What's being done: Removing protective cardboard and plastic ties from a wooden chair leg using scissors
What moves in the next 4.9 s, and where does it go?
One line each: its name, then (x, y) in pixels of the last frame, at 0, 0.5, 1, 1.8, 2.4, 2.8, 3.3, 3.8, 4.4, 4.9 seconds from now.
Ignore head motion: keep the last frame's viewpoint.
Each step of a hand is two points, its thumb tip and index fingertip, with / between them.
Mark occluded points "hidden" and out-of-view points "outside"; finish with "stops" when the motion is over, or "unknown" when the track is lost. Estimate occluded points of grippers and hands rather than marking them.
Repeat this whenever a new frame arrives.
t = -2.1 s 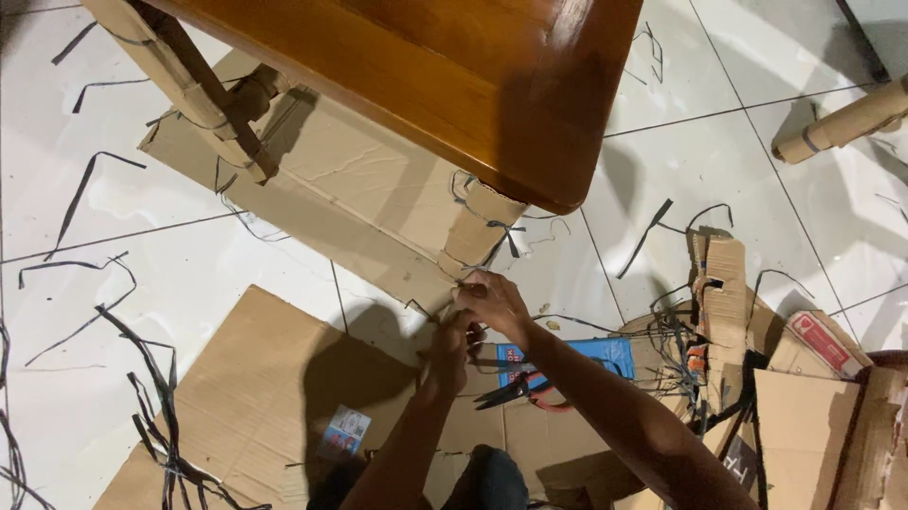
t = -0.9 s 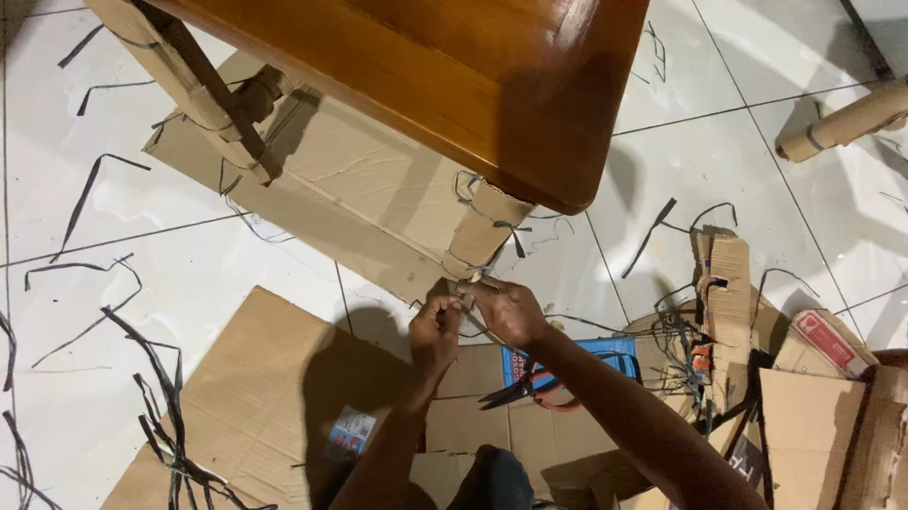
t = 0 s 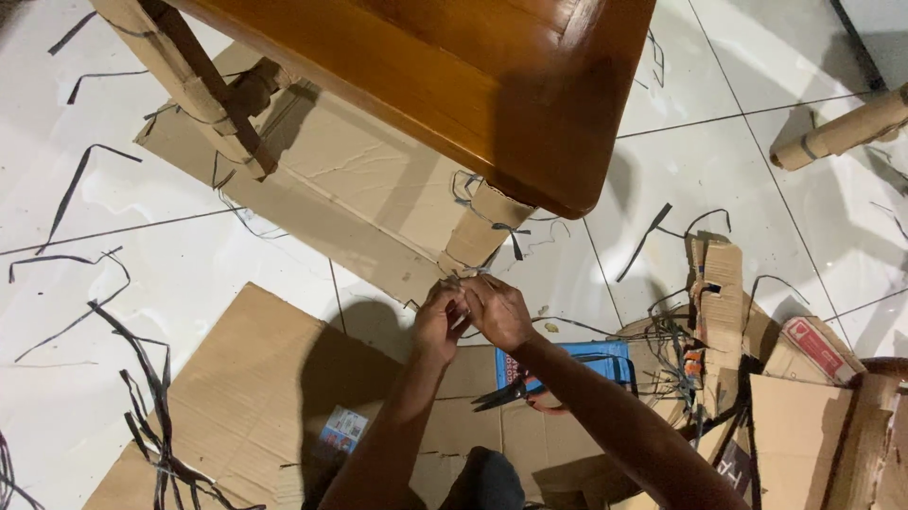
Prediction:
long black plastic tie: (468, 326) (465, 327) (464, 330) (465, 328) (465, 326) (469, 317) (473, 318) (472, 342) (467, 350) (464, 348)
left hand: (463, 291)/(456, 290) (460, 296)/(454, 301) (455, 296)/(454, 301) (452, 293)/(444, 288) (454, 286)/(454, 287) (450, 287)/(449, 286) (444, 286)/(445, 283) (466, 282)/(462, 291) stops
right hand: (462, 288)/(459, 289) (451, 290)/(460, 293) (461, 296)/(465, 296) (464, 292)/(459, 288) (466, 292)/(466, 289) (485, 286)/(486, 286) (491, 295)/(490, 293) (487, 302)/(484, 308) (472, 328)/(472, 321) (472, 331)/(473, 327)

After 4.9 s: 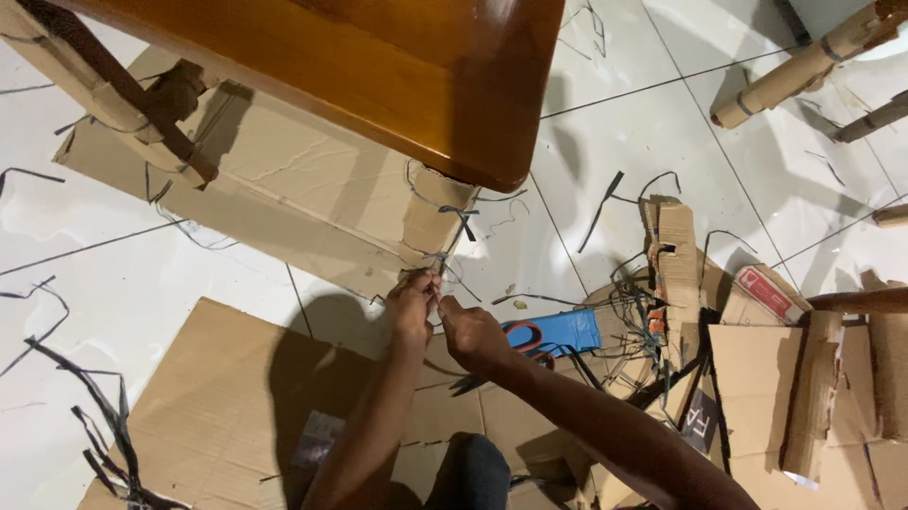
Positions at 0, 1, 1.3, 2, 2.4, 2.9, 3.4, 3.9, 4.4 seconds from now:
red-handled scissors: (516, 350) (505, 376) (502, 370) (474, 314) (457, 307) (459, 307) (460, 316) (500, 349) (495, 341)
long black plastic tie: (437, 337) (439, 347) (445, 332) (458, 342) (465, 340) (466, 336) (521, 368) (529, 371) (453, 320)
left hand: (431, 274)/(432, 273) (427, 289)/(427, 292) (423, 287)/(424, 292) (416, 292)/(418, 294) (416, 291)/(419, 291) (417, 290)/(420, 290) (409, 299)/(412, 305) (445, 309)/(440, 306) (451, 305)/(447, 298)
right hand: (441, 319)/(443, 315) (518, 368)/(512, 353) (518, 353)/(521, 344) (487, 314)/(484, 319) (465, 305)/(467, 316) (464, 305)/(466, 313) (467, 305)/(474, 317) (518, 351)/(504, 321) (460, 334)/(457, 331)

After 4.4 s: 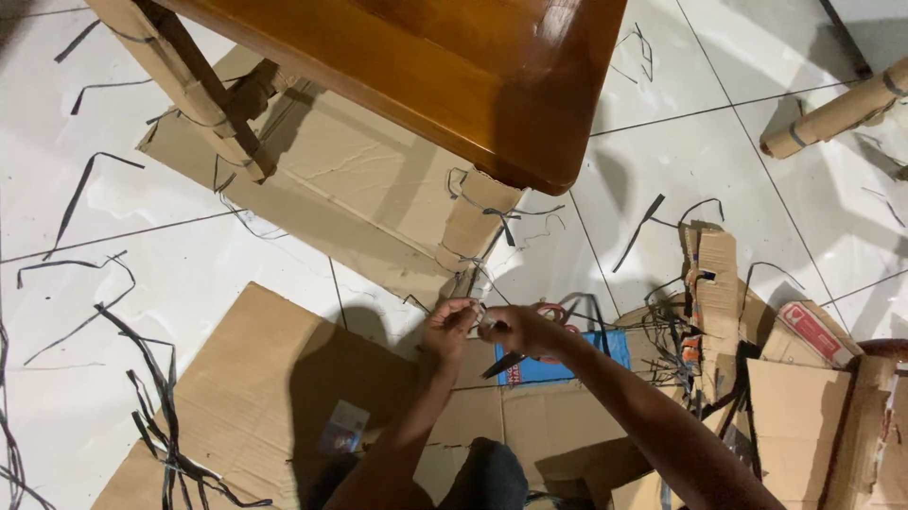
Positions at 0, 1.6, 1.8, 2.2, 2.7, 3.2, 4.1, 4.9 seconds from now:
varnished wooden chair: (411, 65) (355, 55) (344, 64) (339, 68) (351, 93) (398, 119) (404, 22) (405, 26)
flat cardboard sheet: (345, 176) (323, 238) (309, 250) (507, 170) (518, 173) (487, 178) (434, 189) (432, 195)
long black plastic tie: (480, 323) (512, 285) (498, 282) (493, 284) (491, 287) (534, 364) (464, 326) (525, 322)
left hand: (479, 308)/(476, 301) (378, 299)/(344, 291) (405, 301)/(353, 284) (380, 293)/(381, 287) (387, 293)/(369, 287) (384, 281)/(367, 282) (337, 226)/(318, 226) (351, 243)/(327, 241)
right hand: (485, 338)/(483, 334) (496, 226)/(493, 227) (502, 209)/(496, 214) (485, 185)/(489, 207) (495, 203)/(491, 217) (514, 246)/(505, 249) (461, 240)/(457, 254) (558, 214)/(558, 222)

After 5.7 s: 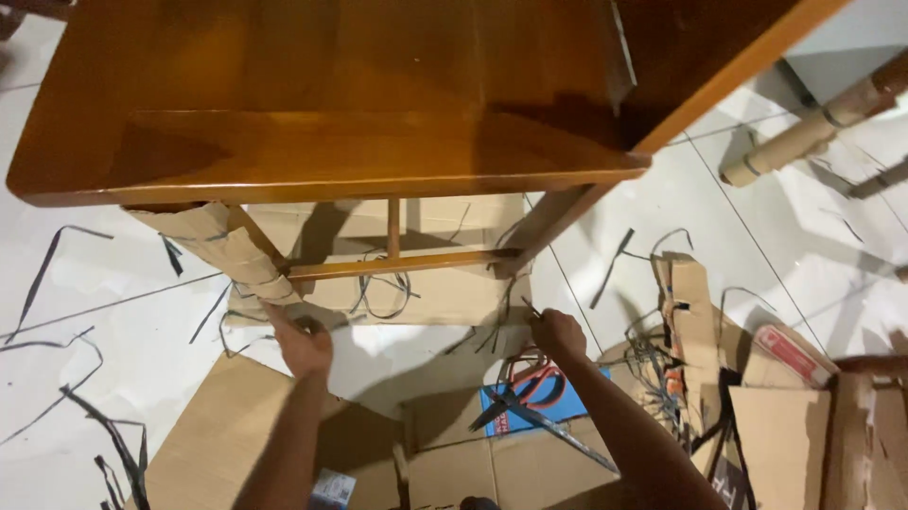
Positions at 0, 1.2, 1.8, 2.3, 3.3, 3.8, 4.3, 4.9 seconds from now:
varnished wooden chair: (362, 92) (382, 93) stops
long black plastic tie: (514, 399) outside outside outside outside outside outside hidden
curled cardboard strip: (851, 439) (851, 439) (851, 439) (876, 471) (636, 422) outside outside (465, 389)
left hand: (313, 324)/(270, 298) (533, 387)/(529, 387) (630, 476)/(635, 477) (655, 479)/(653, 477) (636, 406)/(609, 401) (685, 461)/(683, 455) (628, 470)/(621, 443) (431, 388)/(428, 361)
right hand: (528, 317)/(542, 331) (670, 473)/(669, 467) outside (800, 509)/(782, 481) (605, 486)/(605, 482) outside/(728, 502) outside/(731, 487) (471, 406)/(487, 357)

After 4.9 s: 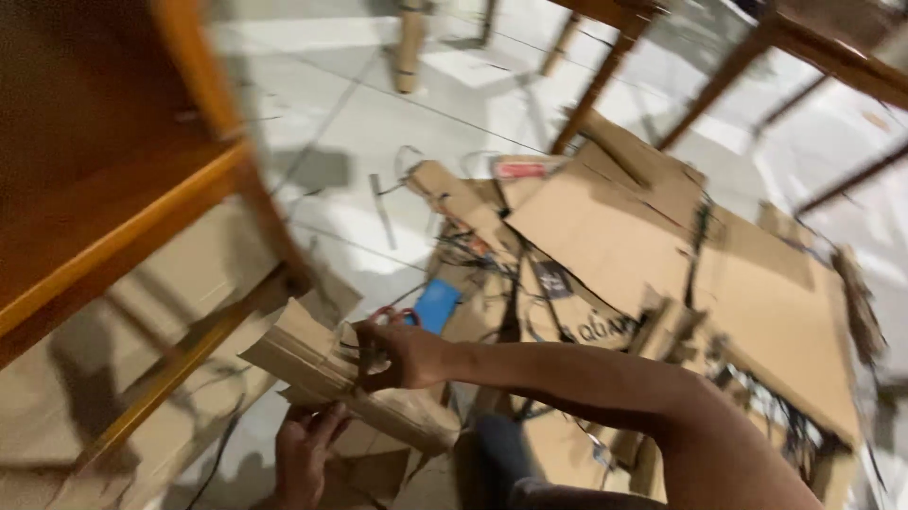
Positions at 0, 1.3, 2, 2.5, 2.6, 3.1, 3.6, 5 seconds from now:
long black plastic tie: hidden (387, 365) (394, 371) (367, 352) (364, 351) (370, 342) (369, 341) (340, 330)
curled cardboard strip: (348, 380) (255, 340) (261, 323) (230, 320) (227, 320) (214, 313) (213, 315) (220, 322)
left hand: (340, 404)/(328, 385) (263, 374)/(242, 362) (258, 380)/(252, 355) (242, 355)/(232, 335) (240, 352)/(230, 326) (229, 341)/(206, 309) (221, 341)/(206, 310) (230, 351)/(224, 351)
right hand: (363, 389)/(357, 344) (284, 291)/(293, 302) (321, 337)/(338, 338) (309, 322)/(292, 295) (305, 316)/(290, 294) (297, 300)/(284, 286) (299, 309)/(276, 286) (311, 304)/(295, 290)

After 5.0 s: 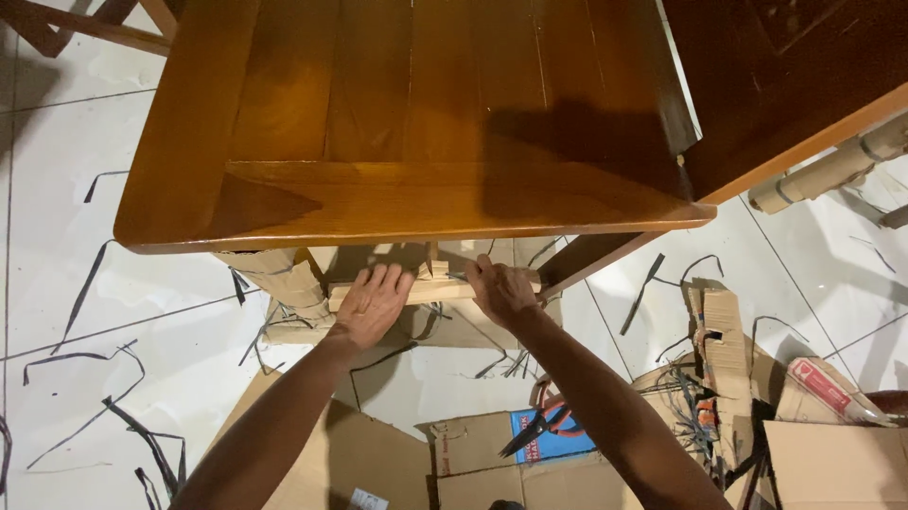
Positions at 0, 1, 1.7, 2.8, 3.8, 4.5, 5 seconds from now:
long black plastic tie: (490, 337) (486, 334) (487, 334) (511, 342) (546, 377) (516, 373) (507, 363)
left hand: (400, 294)/(397, 291) (402, 294)/(401, 284) (416, 303)/(406, 285) (443, 306)/(437, 264) (490, 298)/(477, 283) (499, 286)/(489, 282) (500, 287)/(492, 278)
right hand: (480, 297)/(477, 278) (479, 295)/(476, 273) (479, 296)/(482, 281) (479, 295)/(485, 283) (512, 307)/(525, 298) (511, 300)/(503, 301) (507, 271)/(504, 281)

